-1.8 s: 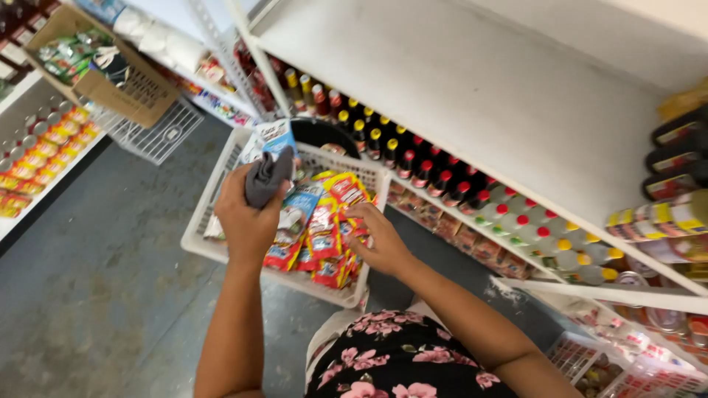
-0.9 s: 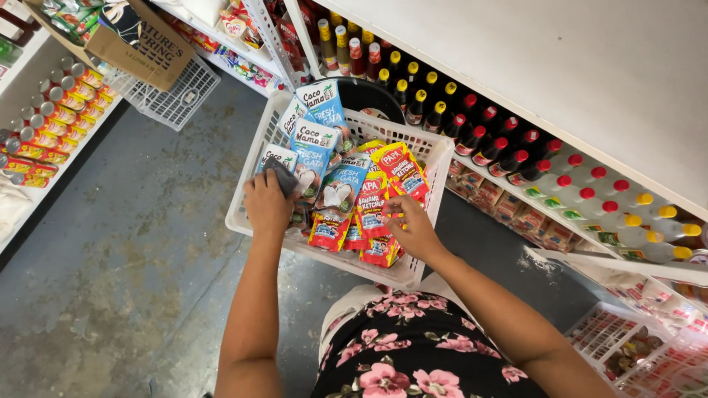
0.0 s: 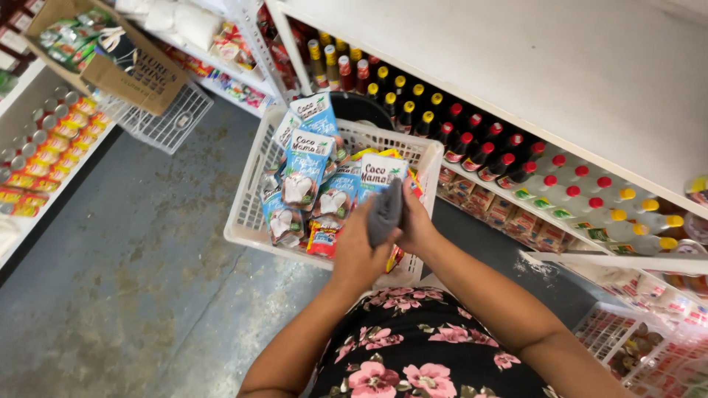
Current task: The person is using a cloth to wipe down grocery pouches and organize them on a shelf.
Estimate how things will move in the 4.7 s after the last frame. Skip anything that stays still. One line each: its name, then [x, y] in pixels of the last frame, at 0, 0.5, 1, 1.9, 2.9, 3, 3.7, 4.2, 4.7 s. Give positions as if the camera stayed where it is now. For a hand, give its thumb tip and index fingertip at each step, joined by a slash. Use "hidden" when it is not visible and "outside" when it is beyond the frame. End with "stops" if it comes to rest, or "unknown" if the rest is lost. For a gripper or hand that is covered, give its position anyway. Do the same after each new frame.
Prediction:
dark gray cloth: [385, 212] [433, 218] [366, 192] [464, 258] hidden hidden hidden outside outside
blue Coco Mama pouch: [379, 193] [430, 191] [447, 208] [508, 208] hidden hidden hidden outside hidden
left hand: [400, 240]/[378, 200] [432, 249]/[432, 204] [374, 202]/[367, 183] [455, 283]/[467, 245] unknown
right hand: [408, 183]/[373, 211] [480, 183]/[407, 182] [457, 179]/[423, 173] [489, 190]/[463, 163] unknown

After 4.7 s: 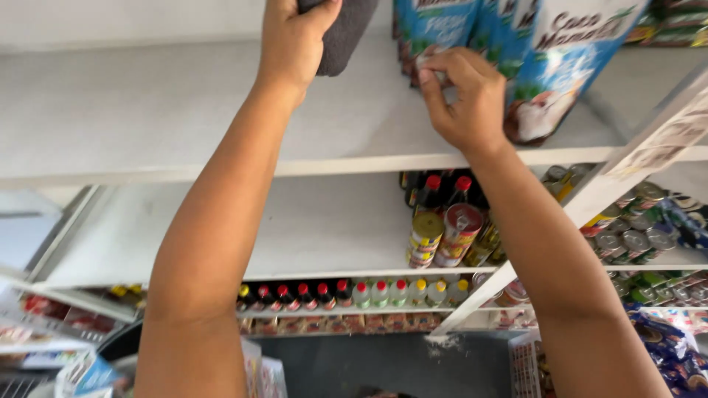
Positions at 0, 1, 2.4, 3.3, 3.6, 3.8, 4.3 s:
dark gray cloth: [345, 31] outside [134, 386] outside outside outside [191, 370]
blue Coco Mama pouch: hidden outside outside [182, 374] outside outside [193, 364]
left hand: outside outside [146, 385]/[117, 370] outside outside outside/[115, 390] [206, 385]/[178, 350]
right hand: [424, 72]/[428, 64] outside [201, 384]/[176, 394] [205, 337]/[178, 354] [164, 383]/[167, 348] [193, 353]/[165, 365] [224, 330]/[183, 332]

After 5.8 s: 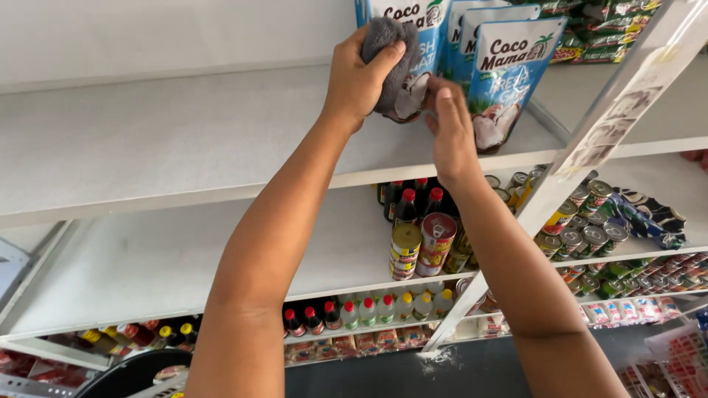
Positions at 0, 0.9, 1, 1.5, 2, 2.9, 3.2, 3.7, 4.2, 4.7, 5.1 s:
dark gray cloth: [389, 57] [399, 84] [397, 81] [272, 197] outside outside outside outside outside outside outside
blue Coco Mama pouch: [412, 53] [412, 62] [411, 60] [384, 97] hidden hidden hidden hidden hidden hidden hidden
left hand: [402, 45]/[405, 41] [410, 76]/[408, 65] [410, 76]/[407, 65] [288, 202]/[266, 168] outside outside outside outside outside outside outside
right hand: [448, 89]/[430, 78] [424, 95]/[410, 106] [425, 93]/[409, 94] [357, 201]/[358, 160] outside outside outside outside outside outside/[184, 384] outside

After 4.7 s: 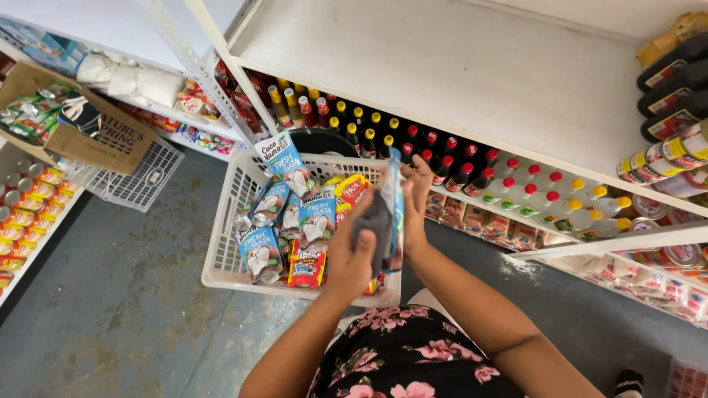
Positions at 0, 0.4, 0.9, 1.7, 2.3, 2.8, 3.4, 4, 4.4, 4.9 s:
dark gray cloth: [374, 229] [384, 207] [405, 241] [549, 179] outside outside outside outside [554, 84] [301, 197]
blue Coco Mama pouch: [393, 210] [395, 242] [434, 200] [630, 141] outside outside outside outside hidden hidden
left hand: [363, 233]/[369, 195] [391, 209]/[376, 170] [417, 252]/[406, 215] [579, 162]/[571, 153] outside outside outside outside [585, 59]/[562, 25] [300, 176]/[297, 176]
right hand: [412, 181]/[411, 160] [419, 211]/[384, 192] [447, 165]/[439, 133] [665, 130]/outside outside outside outside outside [592, 112]/[598, 77] [354, 196]/[353, 186]

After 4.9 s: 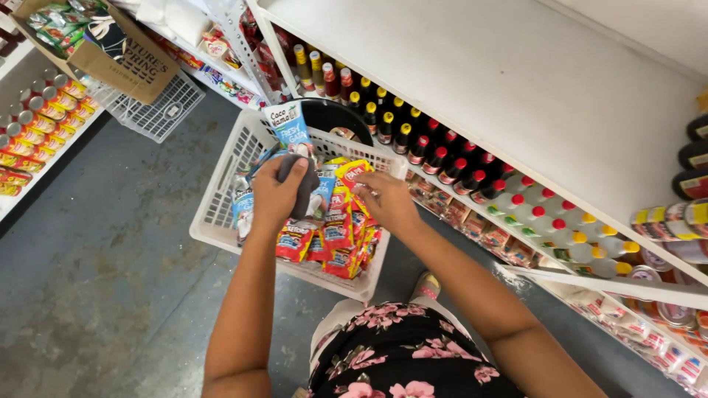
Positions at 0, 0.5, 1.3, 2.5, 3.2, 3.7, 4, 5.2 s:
dark gray cloth: [300, 182] [317, 157] [335, 201] [341, 211] [426, 189] [433, 232] [503, 242] outside
blue Coco Mama pouch: [290, 127] [299, 129] [380, 202] [393, 185] [428, 177] [483, 167] [578, 175] hidden
left hand: [303, 161]/[301, 159] [329, 154]/[322, 145] [356, 202]/[351, 183] [359, 222]/[369, 182] [444, 227]/[439, 170] [443, 240]/[447, 206] [521, 241]/[534, 203] unknown
right hand: [356, 190]/[357, 179] [357, 197]/[360, 185] [411, 176]/[381, 175] [454, 161]/[400, 143] [474, 168]/[406, 142] [535, 157]/[528, 118] [590, 188]/[633, 140] outside

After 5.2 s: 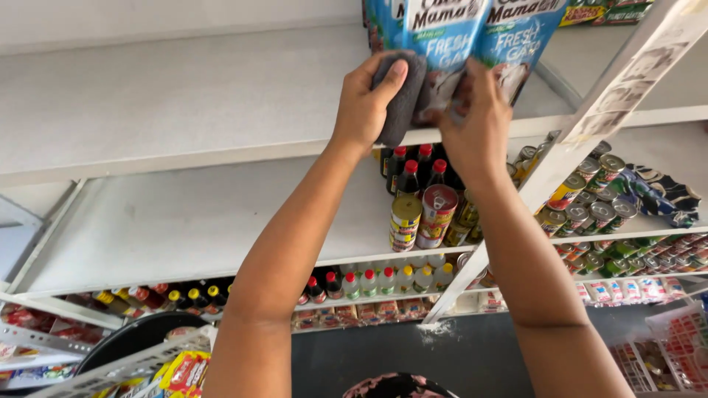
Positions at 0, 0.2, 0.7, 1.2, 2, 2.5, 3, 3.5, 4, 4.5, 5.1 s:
dark gray cloth: [399, 95] [402, 97] [371, 111] [145, 313] outside outside outside [197, 388] [223, 379] outside [218, 344]
blue Coco Mama pouch: [445, 53] [440, 54] [429, 91] [429, 91] hidden hidden hidden hidden hidden hidden hidden
blue Coco Mama pouch: hidden hidden hidden hidden outside outside outside outside [215, 350] [209, 361] [227, 383]
left hand: [404, 65]/[414, 63] [406, 63]/[413, 69] [375, 80]/[377, 75] [150, 319]/[125, 266] outside outside outside [211, 391]/[171, 371] [241, 397]/[208, 365] outside/[201, 371] [236, 361]/[199, 313]
right hand: [431, 112]/[466, 61] [429, 116]/[463, 73] [426, 123]/[470, 80] [245, 316]/[254, 256] outside outside [208, 370]/[190, 392] [246, 356]/[208, 377] [274, 325]/[231, 320] [244, 328]/[233, 304] [274, 329]/[231, 319]

